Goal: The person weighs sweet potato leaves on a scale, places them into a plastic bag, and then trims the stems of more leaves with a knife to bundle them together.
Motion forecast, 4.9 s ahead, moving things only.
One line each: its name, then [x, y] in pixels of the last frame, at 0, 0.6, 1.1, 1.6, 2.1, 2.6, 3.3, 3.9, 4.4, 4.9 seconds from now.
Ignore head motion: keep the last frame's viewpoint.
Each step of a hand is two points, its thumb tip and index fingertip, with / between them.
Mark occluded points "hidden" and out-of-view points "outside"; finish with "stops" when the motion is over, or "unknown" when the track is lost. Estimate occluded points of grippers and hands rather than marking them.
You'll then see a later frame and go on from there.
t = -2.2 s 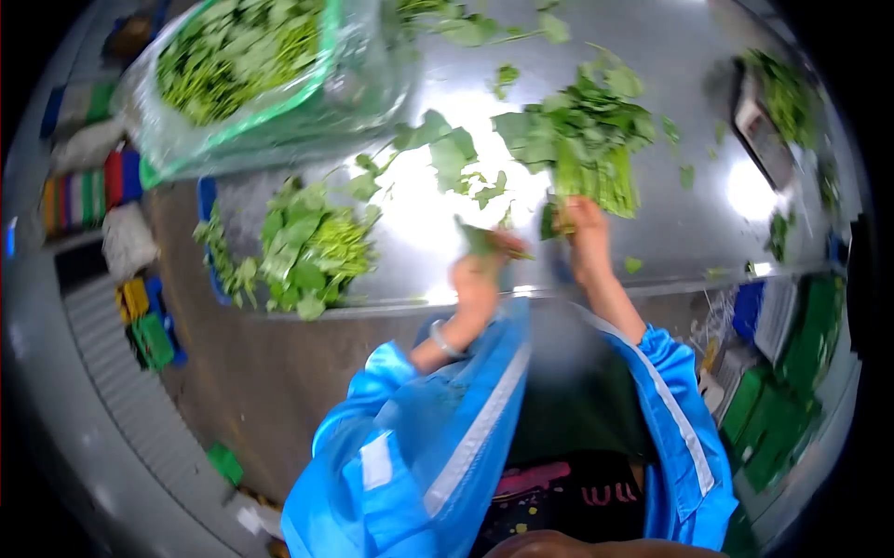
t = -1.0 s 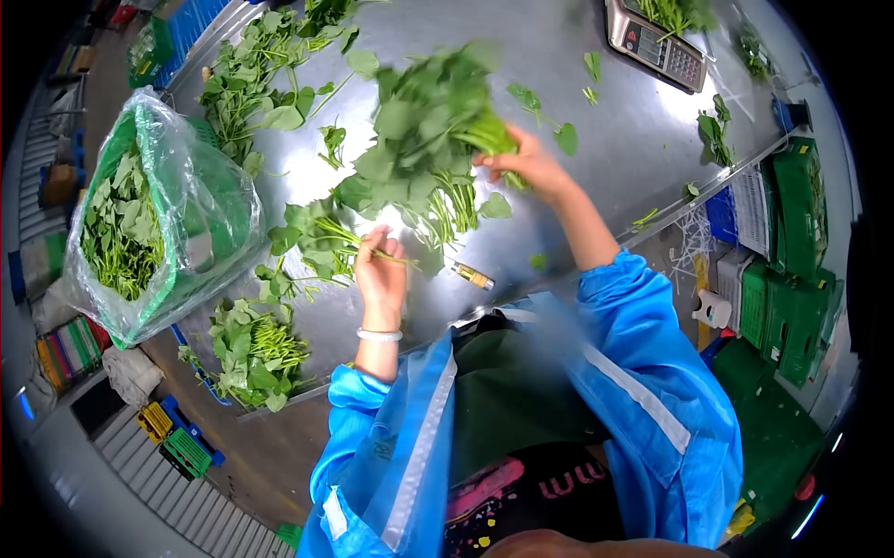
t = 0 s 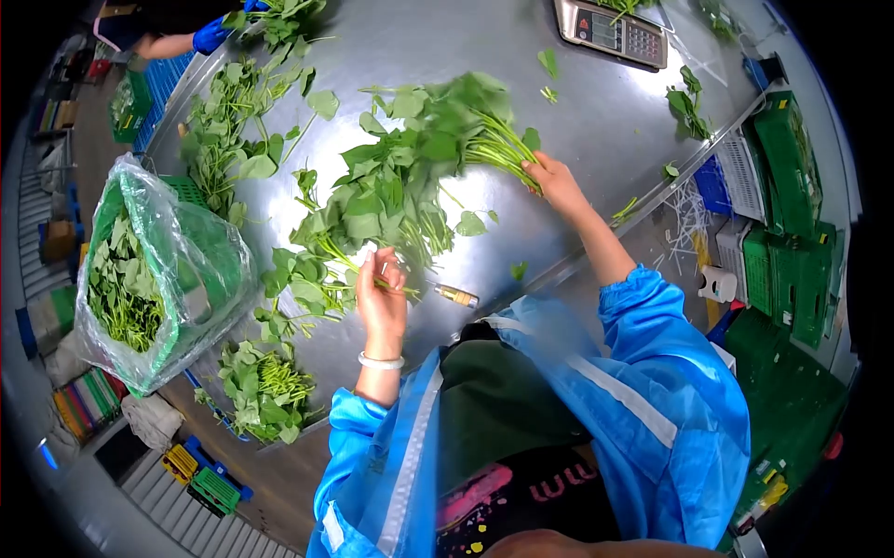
small bundle of sweet potato leaves: [342, 251] [404, 221] [406, 231] [423, 221] [352, 236] [431, 220] [417, 216] [400, 208] [428, 199] [334, 217]
loose pile of sweet potato leaves: [440, 139] [471, 166] [546, 166] [511, 167] [511, 164] [496, 159] stops
left hand: [367, 257]/[386, 251] [463, 243]/[463, 227] [471, 253]/[458, 241] [475, 245]/[470, 239] [404, 230]/[412, 225] [476, 241]/[475, 246] [458, 239]/[470, 239] [434, 231]/[439, 229] [470, 237]/[470, 235] [373, 238]/[365, 223]
right hand: [525, 165]/[521, 165] [492, 239]/[491, 239] [508, 233]/[504, 234] [495, 249]/[492, 246] [520, 222]/[518, 229] [487, 256]/[493, 254] [508, 229]/[497, 228] [531, 190]/[535, 188] [488, 247]/[490, 248] [522, 182]/[513, 182]

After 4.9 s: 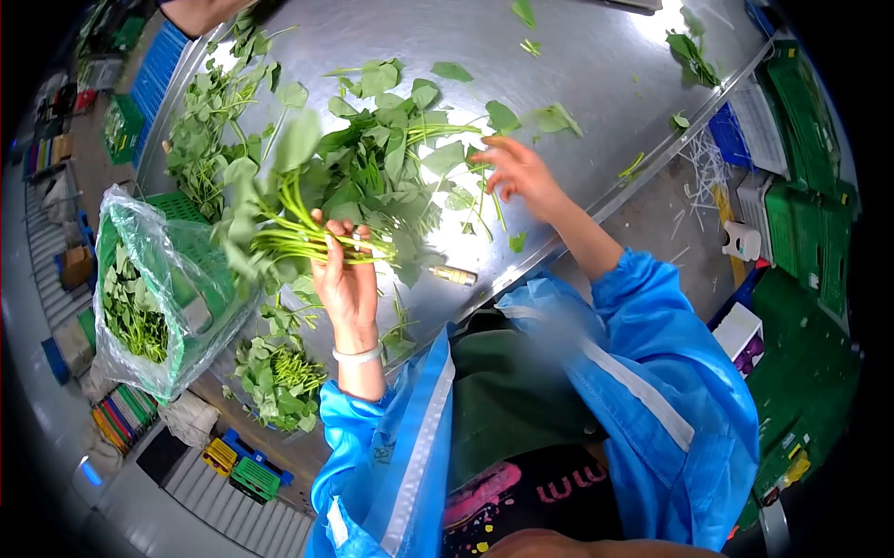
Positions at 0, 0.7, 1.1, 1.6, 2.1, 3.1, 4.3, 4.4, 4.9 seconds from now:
small bundle of sweet potato leaves: [286, 223] [322, 227] [375, 172] [386, 171] [550, 130] [561, 25] [578, 5] [595, 16] [595, 16]
leafy sprig: [691, 56] [691, 56] [691, 56] [691, 56] [691, 56] [681, 50] [678, 89] stops
left hand: [328, 238]/[321, 223] [354, 227]/[368, 224] [435, 202]/[427, 199] [462, 194]/[460, 185] [583, 223]/[582, 208] [622, 55]/[623, 58] outside outside outside
right hand: [500, 149]/[491, 150] [482, 156]/[475, 175] [457, 210]/[455, 210] [502, 199]/[501, 188] [569, 202]/[581, 174] [727, 65]/[724, 57] unknown

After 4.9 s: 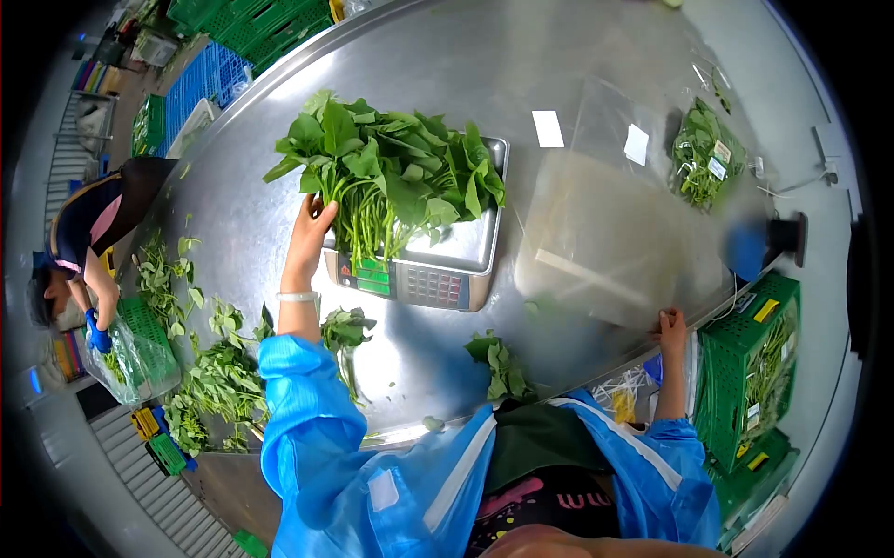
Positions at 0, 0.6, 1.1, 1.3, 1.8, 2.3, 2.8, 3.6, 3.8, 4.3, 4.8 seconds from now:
large bunch of sweet potato leaves: [384, 174] [393, 167] [595, 208] [609, 245] [612, 248] [636, 252] [625, 322] [623, 316] [634, 308] [650, 352] [666, 372]
translucent plastic sheet: [615, 240] [604, 268] [604, 268] [604, 268] [625, 291] [647, 318] [602, 359] [626, 329] [623, 330] [661, 368] [686, 374]
clear plastic bag with labels: [615, 167] [615, 167] [615, 167] [615, 167] [615, 167] [615, 167] [615, 167] [615, 167] [615, 167] [615, 167] [653, 206]
left hand: [334, 205]/[324, 186] [365, 192]/[358, 182] [597, 273]/[584, 256] [608, 276]/[591, 265] [539, 276]/[525, 262] [580, 268]/[575, 254] [582, 338]/[599, 307] [576, 341]/[602, 299] [569, 338]/[594, 303] [608, 364]/[639, 326] [605, 256]/[609, 251]
right hand: [670, 308]/[678, 303] [383, 211]/[402, 199] [589, 276]/[599, 260] [606, 287]/[621, 272] [673, 298]/[675, 286] [671, 314]/[671, 309] [590, 350]/[597, 344] [619, 322]/[622, 311] [603, 343]/[598, 294] [645, 369]/[618, 316] [684, 411]/[667, 381]

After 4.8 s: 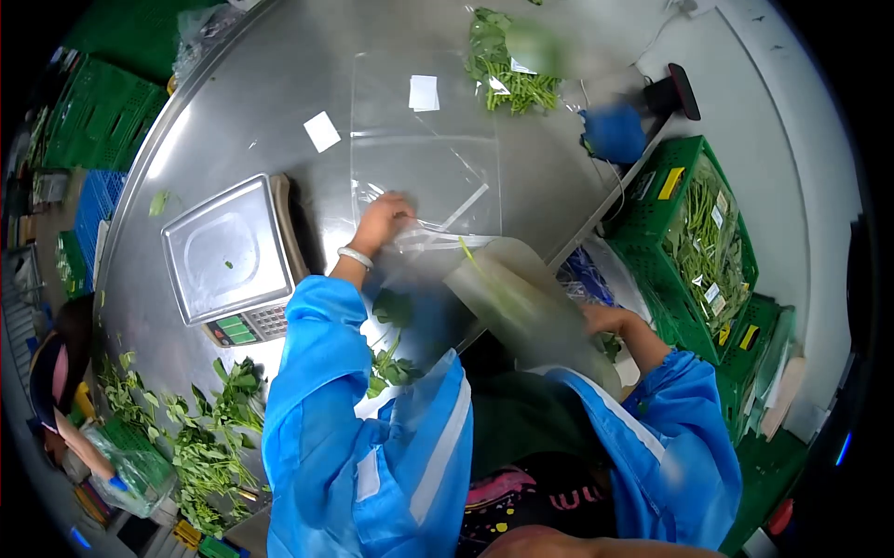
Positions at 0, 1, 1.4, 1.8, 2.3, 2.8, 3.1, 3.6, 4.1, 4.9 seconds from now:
large bunch of sweet potato leaves: [531, 310] [535, 335] [496, 275] [517, 255] [538, 263] [495, 320] [484, 333] [496, 375] [466, 350] [452, 395]
translucent plastic sheet: [531, 310] [553, 347] [517, 293] [523, 268] [539, 278] [502, 385] [490, 412] [538, 539] [495, 543] [410, 421]
clear plastic bag with labels: [425, 146] [446, 211] [498, 243] [510, 211] [543, 249] [487, 324] [479, 338] [517, 360] [488, 355] [462, 363]
left hand: [413, 220]/[414, 213] [509, 277]/[509, 272] [551, 347]/[553, 340] [472, 289]/[472, 259] [452, 271]/[452, 254] [407, 365]/[438, 360] [393, 354]/[415, 374] [368, 421]/[391, 433] [399, 400]/[419, 409] [389, 433]/[410, 430]
right hand: [575, 344]/[552, 315] [556, 312]/[533, 331] [535, 290]/[516, 278] [563, 268]/[548, 259] [572, 287]/[554, 265] [531, 357]/[542, 285] [539, 354]/[545, 288] [665, 337]/[657, 351] [509, 437]/[518, 428] [622, 378]/[654, 354]

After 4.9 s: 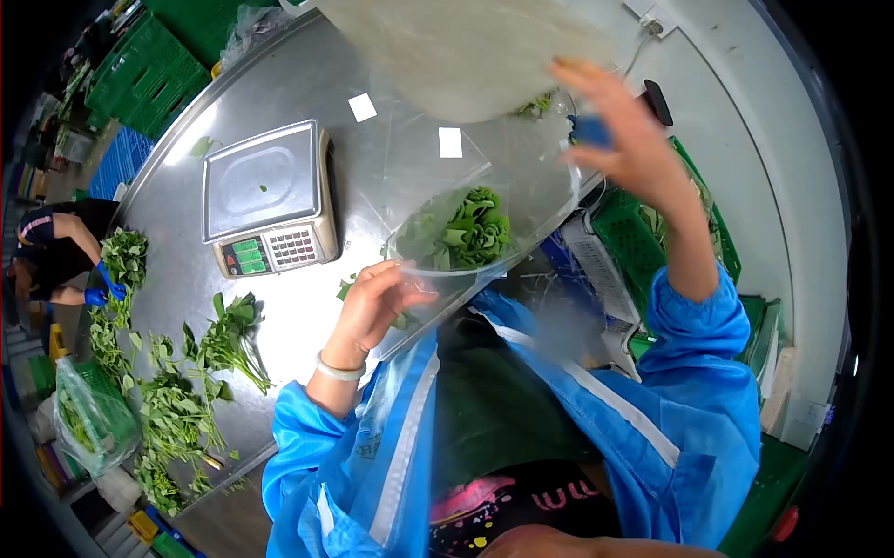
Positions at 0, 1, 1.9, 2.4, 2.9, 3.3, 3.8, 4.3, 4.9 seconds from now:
large bunch of sweet potato leaves: [461, 230] [456, 253] [449, 261] [447, 252] [452, 261] [451, 265] [453, 265] [437, 251] [556, 156]
translucent plastic sheet: [461, 49] hidden hidden hidden hidden hidden hidden [406, 35] [406, 35]
clear plastic bag with labels: [468, 223] [470, 277] [469, 287] [463, 278] [466, 285] [451, 271] [453, 269] [436, 254] [556, 156]
left hand: [400, 270]/[419, 272] [460, 363]/[459, 362] [456, 380]/[458, 375] [431, 380]/[429, 374] [437, 362]/[438, 354] [404, 310]/[411, 327] [409, 310]/[409, 321] [404, 277]/[409, 242] [548, 159]/[552, 167]
right hand: [579, 135]/[569, 69] [562, 310]/[557, 284] [473, 391]/[468, 386] [597, 355]/[593, 347] [538, 291]/[534, 285] [520, 256]/[524, 269] [500, 225]/[488, 224] [504, 251]/[484, 236] [608, 216]/[610, 187]

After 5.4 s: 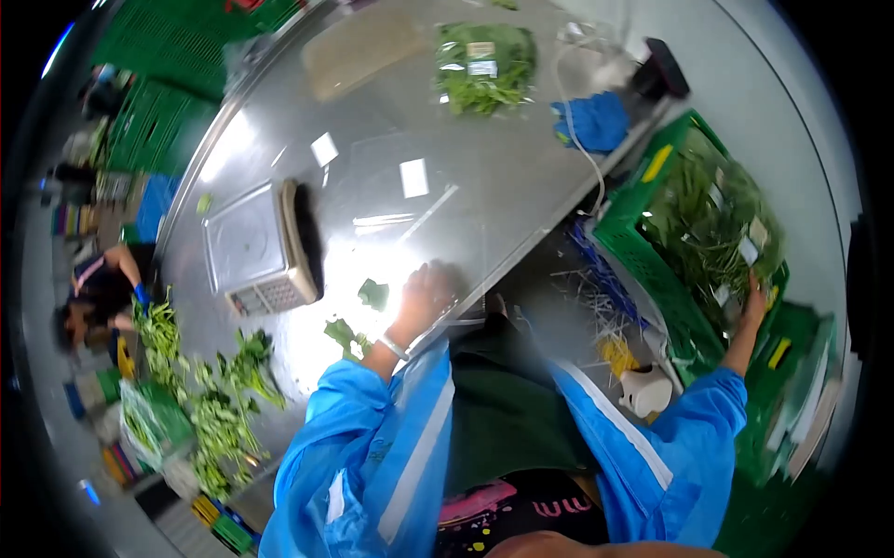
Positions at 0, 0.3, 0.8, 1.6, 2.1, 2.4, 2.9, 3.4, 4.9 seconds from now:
loose pile of sweet potato leaves: [223, 425] [223, 425] [223, 425] [223, 425] [213, 407] [201, 410] [225, 403] stops
left hand: [452, 294]/[444, 269] [445, 254]/[425, 228] [313, 439]/[312, 433] [228, 460]/[225, 456] [219, 426]/[225, 422] [205, 441]/[207, 435] [208, 453]/[206, 447] [200, 451]/[200, 446] [200, 457]/[200, 454]
right hand: [758, 276]/[762, 274] [620, 217]/[620, 192] [309, 423]/[307, 416] [234, 437]/[235, 435] [224, 435]/[227, 428] [211, 435]/[213, 429] [206, 452]/[208, 446] [208, 448]/[211, 447] [204, 455]/[207, 453]

